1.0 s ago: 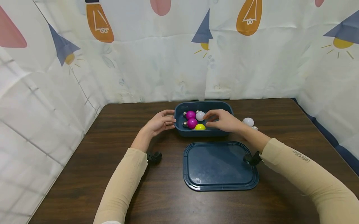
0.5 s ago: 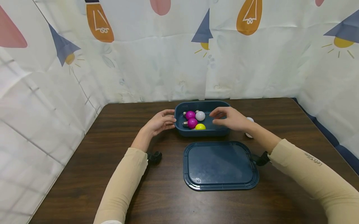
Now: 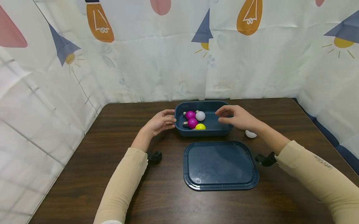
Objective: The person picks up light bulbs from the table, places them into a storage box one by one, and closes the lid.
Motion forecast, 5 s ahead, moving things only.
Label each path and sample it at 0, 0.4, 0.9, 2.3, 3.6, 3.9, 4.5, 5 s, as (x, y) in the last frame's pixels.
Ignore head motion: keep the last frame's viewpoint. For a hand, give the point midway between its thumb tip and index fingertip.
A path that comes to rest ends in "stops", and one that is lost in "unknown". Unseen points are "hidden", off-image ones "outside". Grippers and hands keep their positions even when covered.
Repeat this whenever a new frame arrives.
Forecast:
right hand: (213, 118) (217, 117) (224, 118) (241, 113) (243, 115) (242, 116) stops

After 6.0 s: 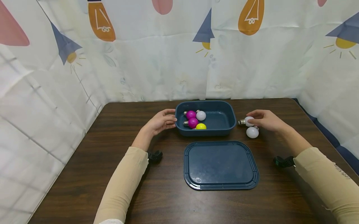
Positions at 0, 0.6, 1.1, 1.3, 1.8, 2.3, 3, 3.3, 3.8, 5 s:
white light bulb: (248, 121) (249, 120) (250, 119) (250, 118) (250, 117) (250, 115) (249, 111) (248, 110) (246, 108) (234, 106)
right hand: (244, 118) (245, 116) (245, 115) (245, 114) (246, 113) (246, 111) (245, 107) (244, 105) (242, 104) (229, 102)

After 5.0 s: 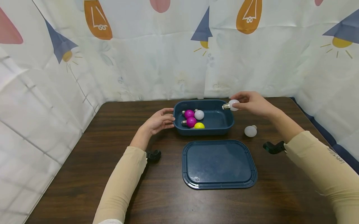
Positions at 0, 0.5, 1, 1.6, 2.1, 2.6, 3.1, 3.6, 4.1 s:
white light bulb: (232, 105) (228, 106) (226, 108) (223, 110) (219, 112) (214, 113) (210, 115) (208, 117) (206, 119)
right hand: (227, 101) (224, 102) (222, 104) (218, 107) (213, 109) (208, 110) (205, 112) (202, 114) (200, 115)

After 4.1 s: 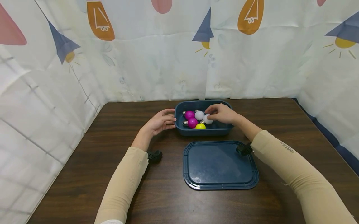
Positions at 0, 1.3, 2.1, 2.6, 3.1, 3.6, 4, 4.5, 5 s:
right hand: (201, 115) (206, 114) (211, 113) (214, 113) (217, 113) (221, 113) (222, 113) (227, 114) (235, 116)

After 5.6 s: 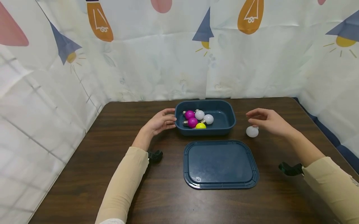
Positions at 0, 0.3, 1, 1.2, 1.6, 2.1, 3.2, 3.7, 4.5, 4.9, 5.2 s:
white light bulb: (252, 131) (252, 131) (252, 131) (252, 131) (252, 131) (251, 132) (247, 129) (246, 128) (247, 123) (246, 122) (245, 119)
right hand: (245, 118) (248, 119) (251, 124) (251, 126) (250, 128) (248, 130) (242, 129) (241, 127) (242, 122) (242, 121) (241, 118)

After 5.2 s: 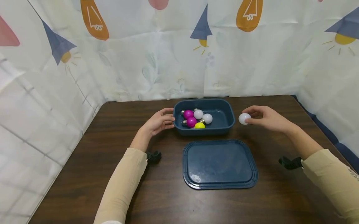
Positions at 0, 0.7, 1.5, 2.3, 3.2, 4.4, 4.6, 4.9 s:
white light bulb: (245, 119) (242, 114) (235, 108) (226, 106) (217, 106) (210, 107) stops
right hand: (240, 118) (238, 112) (230, 106) (222, 105) (212, 104) (206, 105) stops

